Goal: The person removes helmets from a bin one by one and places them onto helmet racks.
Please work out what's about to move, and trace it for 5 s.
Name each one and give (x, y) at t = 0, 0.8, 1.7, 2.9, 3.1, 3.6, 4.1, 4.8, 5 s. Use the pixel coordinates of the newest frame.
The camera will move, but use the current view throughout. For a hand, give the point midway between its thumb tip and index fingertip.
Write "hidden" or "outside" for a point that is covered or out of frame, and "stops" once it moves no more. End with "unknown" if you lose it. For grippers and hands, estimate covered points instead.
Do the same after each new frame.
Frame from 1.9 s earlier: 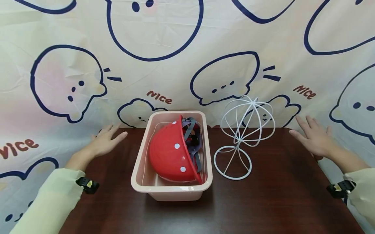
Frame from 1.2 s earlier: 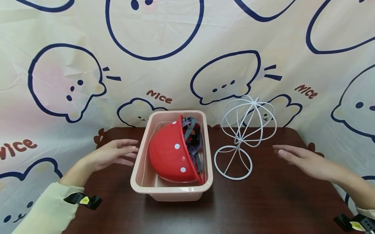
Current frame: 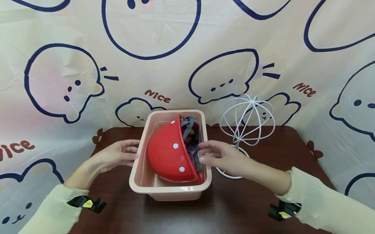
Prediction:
red hard hat: (172, 150) (172, 150) (173, 148) (172, 125) (171, 120) (171, 115) (170, 102) (170, 92) (169, 90)
left hand: (138, 149) (138, 149) (138, 149) (138, 149) (137, 149) (136, 146) (134, 137) (147, 125) (146, 121)
right hand: (196, 154) (174, 147) (181, 133) (184, 103) (184, 98) (187, 92) (194, 85) (200, 87) (199, 90)

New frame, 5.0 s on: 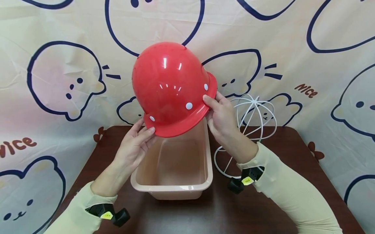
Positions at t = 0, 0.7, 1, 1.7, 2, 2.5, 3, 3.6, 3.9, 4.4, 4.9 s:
red hard hat: (172, 90) (169, 83) (171, 83) (177, 80) (186, 70) (224, 63) (258, 69) (256, 96) (254, 102) (250, 113) (249, 116)
left hand: (148, 120) (141, 108) (142, 109) (148, 104) (157, 100) (192, 94) (223, 98) (228, 117) (227, 122) (225, 131) (225, 135)
right hand: (202, 89) (192, 101) (193, 104) (198, 103) (209, 95) (245, 89) (278, 98) (277, 119) (274, 125) (271, 134) (268, 136)

